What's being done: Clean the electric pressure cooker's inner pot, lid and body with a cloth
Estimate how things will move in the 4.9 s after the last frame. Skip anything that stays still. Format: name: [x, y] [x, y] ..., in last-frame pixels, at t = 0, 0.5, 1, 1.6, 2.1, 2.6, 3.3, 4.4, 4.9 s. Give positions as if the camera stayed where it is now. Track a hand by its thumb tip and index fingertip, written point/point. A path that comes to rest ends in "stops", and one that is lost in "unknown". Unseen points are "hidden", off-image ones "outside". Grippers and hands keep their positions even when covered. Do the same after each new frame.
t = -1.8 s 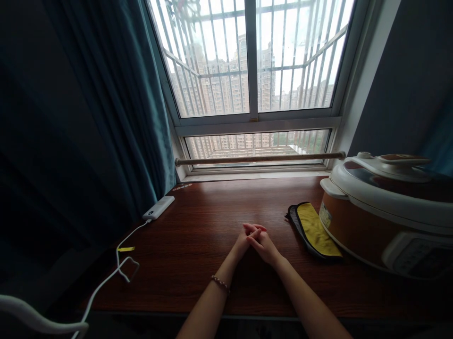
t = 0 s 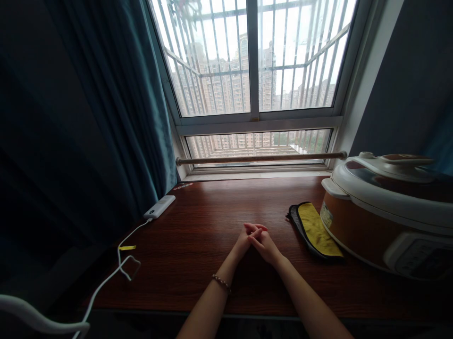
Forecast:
yellow and grey cloth: [314, 230] [314, 230] [314, 230] [314, 230] [314, 230] [314, 230] [314, 230] [252, 218] [215, 237]
left hand: [262, 229]/[266, 230] [262, 229]/[266, 229] [263, 229]/[266, 229] [262, 229]/[266, 230] [263, 229]/[266, 230] [262, 229]/[266, 230] [262, 229]/[266, 230] [260, 231]/[256, 221] [224, 236]/[216, 238]

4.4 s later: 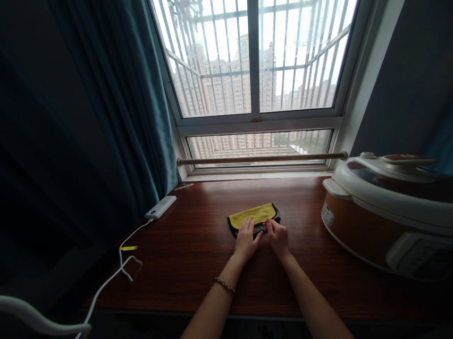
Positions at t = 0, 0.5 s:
yellow and grey cloth: [253, 218] [217, 237]
left hand: [262, 232]/[257, 221] [226, 236]/[217, 238]

